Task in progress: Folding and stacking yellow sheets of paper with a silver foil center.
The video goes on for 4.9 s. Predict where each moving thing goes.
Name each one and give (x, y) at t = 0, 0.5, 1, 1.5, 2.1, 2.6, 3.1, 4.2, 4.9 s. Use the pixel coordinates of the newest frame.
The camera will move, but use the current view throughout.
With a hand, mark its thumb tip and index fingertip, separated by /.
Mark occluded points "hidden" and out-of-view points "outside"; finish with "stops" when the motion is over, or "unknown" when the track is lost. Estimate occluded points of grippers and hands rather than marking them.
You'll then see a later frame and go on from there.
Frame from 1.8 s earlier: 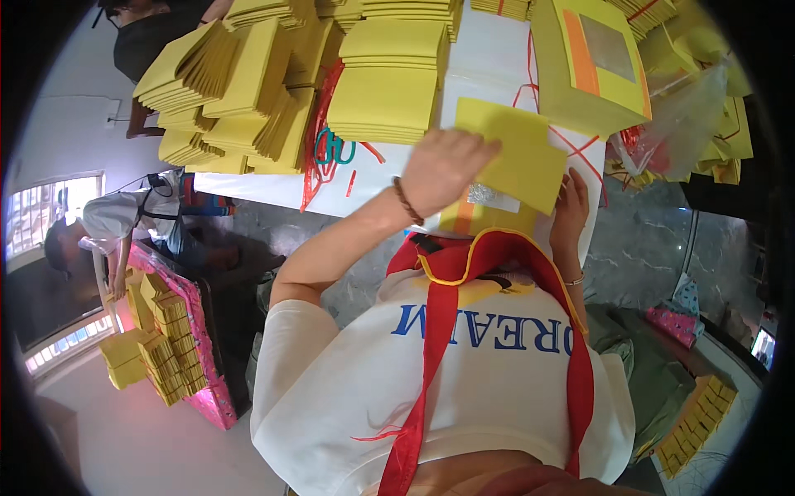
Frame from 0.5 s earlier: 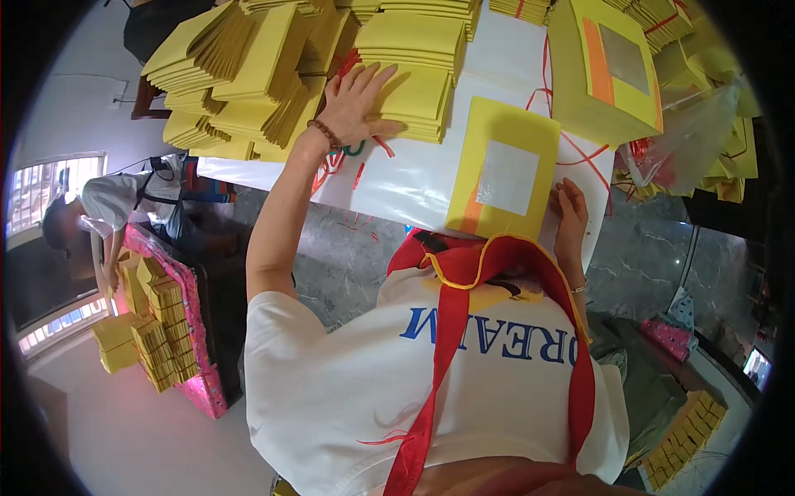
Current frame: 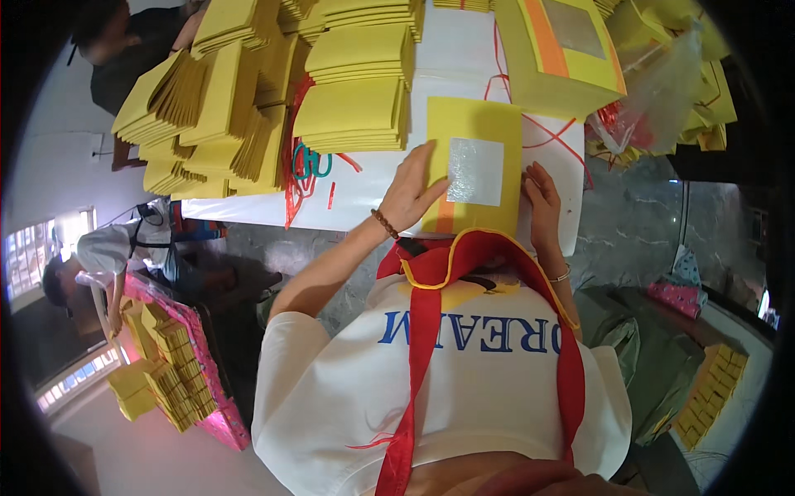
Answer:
left hand: (448, 189)/(439, 150) (430, 187)/(421, 153) (387, 186)/(371, 159) (436, 198)/(424, 173) (433, 198)/(424, 168) (437, 237)/(444, 211) (436, 215)/(436, 210) (436, 196)/(435, 198) (428, 194)/(452, 185)
right hand: (530, 181)/(532, 165) (518, 184)/(519, 163) (519, 185)/(518, 168) (517, 188)/(515, 168) (520, 189)/(520, 171) (519, 207)/(524, 185) (521, 196)/(505, 193) (507, 208)/(507, 196) (505, 219)/(511, 195)

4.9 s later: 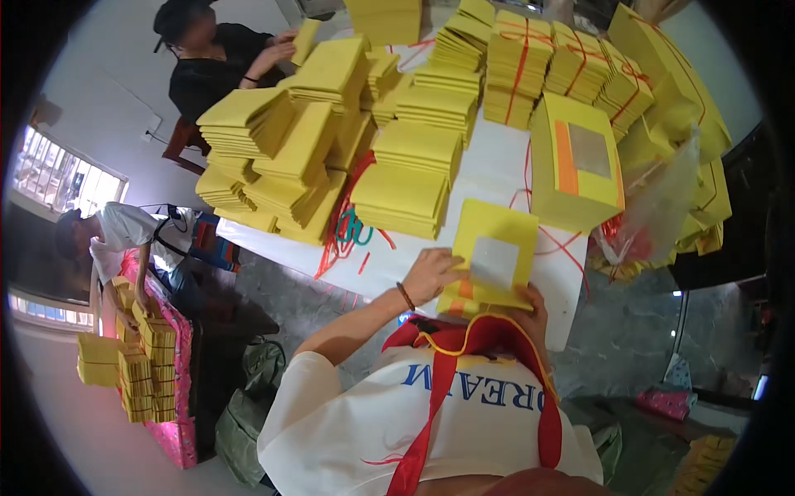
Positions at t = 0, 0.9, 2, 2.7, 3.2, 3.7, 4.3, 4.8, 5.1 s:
yellow paper with silver foil center: (493, 257) (489, 259) (492, 251) (488, 253) (490, 255) (501, 236) (408, 180) (413, 176) (414, 168)
left hand: (446, 275)/(468, 270) (454, 260)/(446, 266) (498, 284)/(501, 251) (480, 280)/(491, 245) (476, 290)/(492, 264) (457, 243)/(488, 219) (384, 200)/(400, 179) (396, 200)/(410, 178) (390, 199)/(417, 195)
right hand: (508, 306)/(516, 287) (519, 275)/(520, 266) (514, 273)/(522, 261) (479, 274)/(492, 247) (529, 258)/(535, 237) (580, 250)/(573, 229) (442, 233)/(443, 222) (439, 231)/(442, 220) (435, 228)/(441, 218)

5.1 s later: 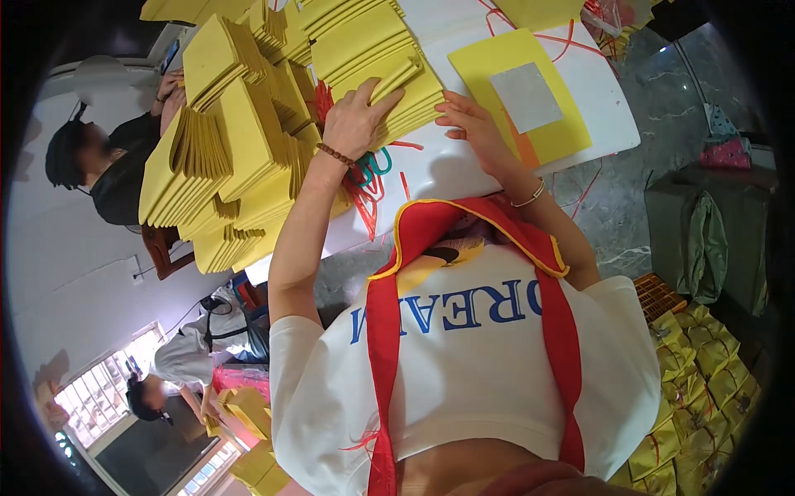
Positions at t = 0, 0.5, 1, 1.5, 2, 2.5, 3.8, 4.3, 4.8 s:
yellow paper with silver foil center: (376, 68) (374, 71) (373, 73) (378, 65) (373, 65) (373, 64) (375, 64) (387, 82) (381, 85)
left hand: (380, 114)/(403, 88) (391, 115)/(401, 91) (395, 126)/(404, 104) (394, 126)/(402, 103) (379, 116)/(401, 96) (398, 129)/(401, 99) (387, 128)/(399, 102) (384, 135)/(422, 112) (400, 130)/(387, 85)
right hand: (448, 105)/(442, 94) (457, 117)/(450, 103) (447, 124)/(442, 111) (433, 127)/(432, 109) (434, 133)/(429, 120) (423, 139)/(430, 120) (416, 136)/(427, 114) (441, 125)/(452, 111) (448, 129)/(453, 113)

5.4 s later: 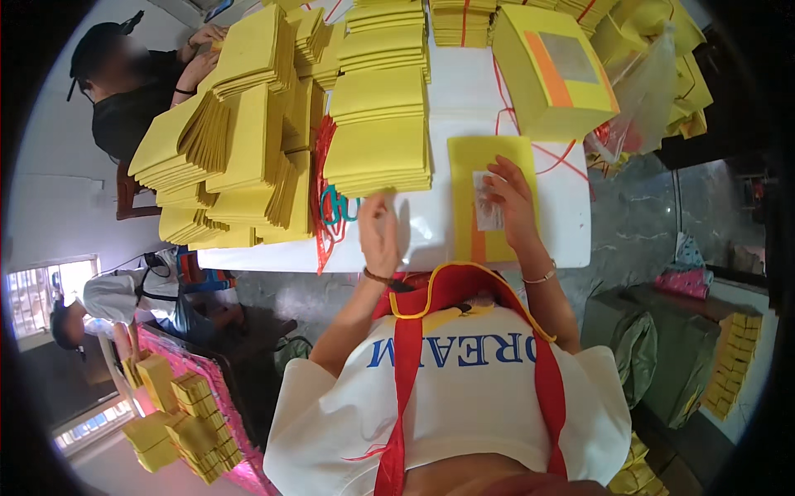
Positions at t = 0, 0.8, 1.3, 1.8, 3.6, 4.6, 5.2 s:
left hand: (389, 218)/(373, 194) (467, 209)/(455, 191) (467, 200)/(453, 186) (453, 205)/(440, 184) (471, 240)/(474, 234) (470, 237)/(472, 233) (469, 228)/(470, 229)
right hand: (496, 178)/(496, 158) (534, 190)/(531, 174) (534, 187)/(529, 173) (527, 199)/(525, 181) (546, 208)/(525, 208) (547, 206)/(525, 207) (528, 223)/(524, 207)

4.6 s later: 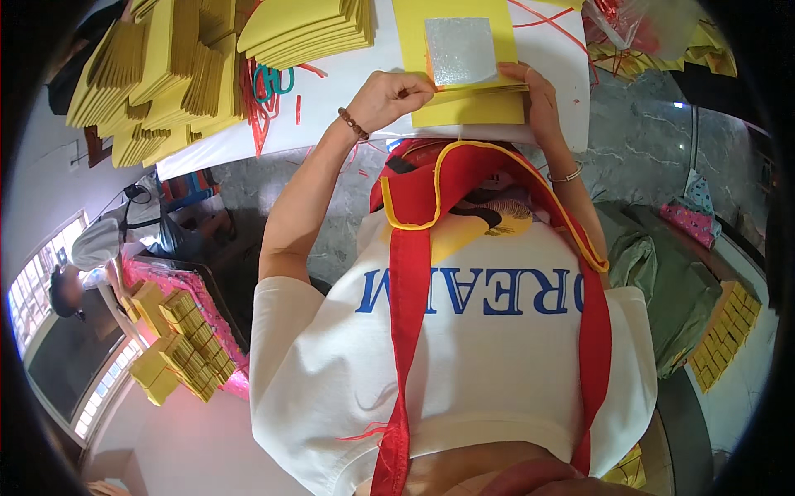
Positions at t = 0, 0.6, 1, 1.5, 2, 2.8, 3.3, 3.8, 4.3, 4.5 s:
yellow paper with silver foil center: (458, 52) (459, 49) (458, 50) (456, 50) (460, 50) (458, 46) (460, 45) (465, 83) (461, 63) (458, 60)
left hand: (425, 98)/(428, 96) (424, 89)/(427, 91) (420, 87)/(426, 89) (429, 100)/(429, 96) (426, 86)/(432, 88) (428, 83)/(429, 83) (423, 101)/(438, 67) (417, 120)/(444, 104) (426, 79)/(422, 81) (419, 72)/(412, 72)
right hand: (531, 71)/(502, 70) (506, 90)/(502, 71) (505, 90)/(502, 68) (502, 96)/(500, 74) (503, 98)/(502, 72) (502, 92)/(500, 73) (507, 91)/(505, 79) (504, 124)/(500, 103) (500, 83)/(504, 63) (497, 91)/(502, 63)

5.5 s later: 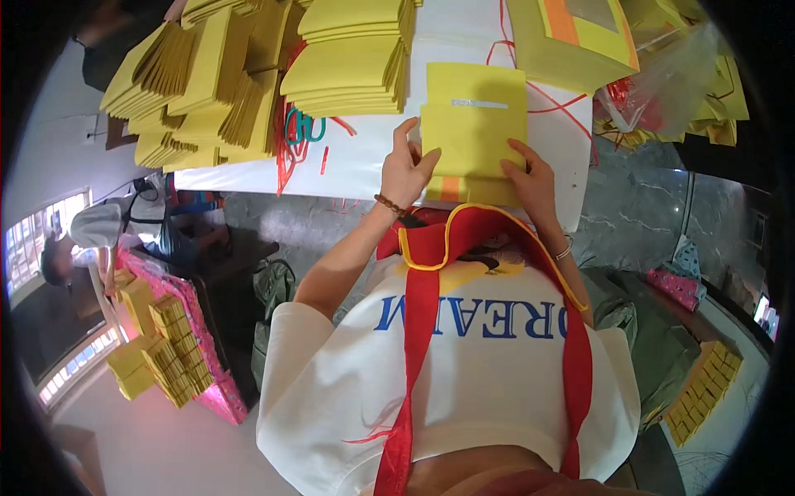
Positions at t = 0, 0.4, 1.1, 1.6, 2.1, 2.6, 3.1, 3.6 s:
left hand: (435, 154)/(418, 129) (490, 172)/(503, 144) (490, 169)/(497, 137) (488, 168)/(495, 136) (471, 154)/(472, 126) (459, 172)/(464, 128) (458, 170)/(464, 135) (462, 183)/(476, 152)
right hand: (504, 163)/(507, 144) (501, 165)/(505, 144) (501, 168)/(505, 149) (501, 171)/(505, 152) (458, 172)/(466, 139) (456, 169)/(458, 133) (510, 135)/(518, 111) (502, 138)/(507, 116)

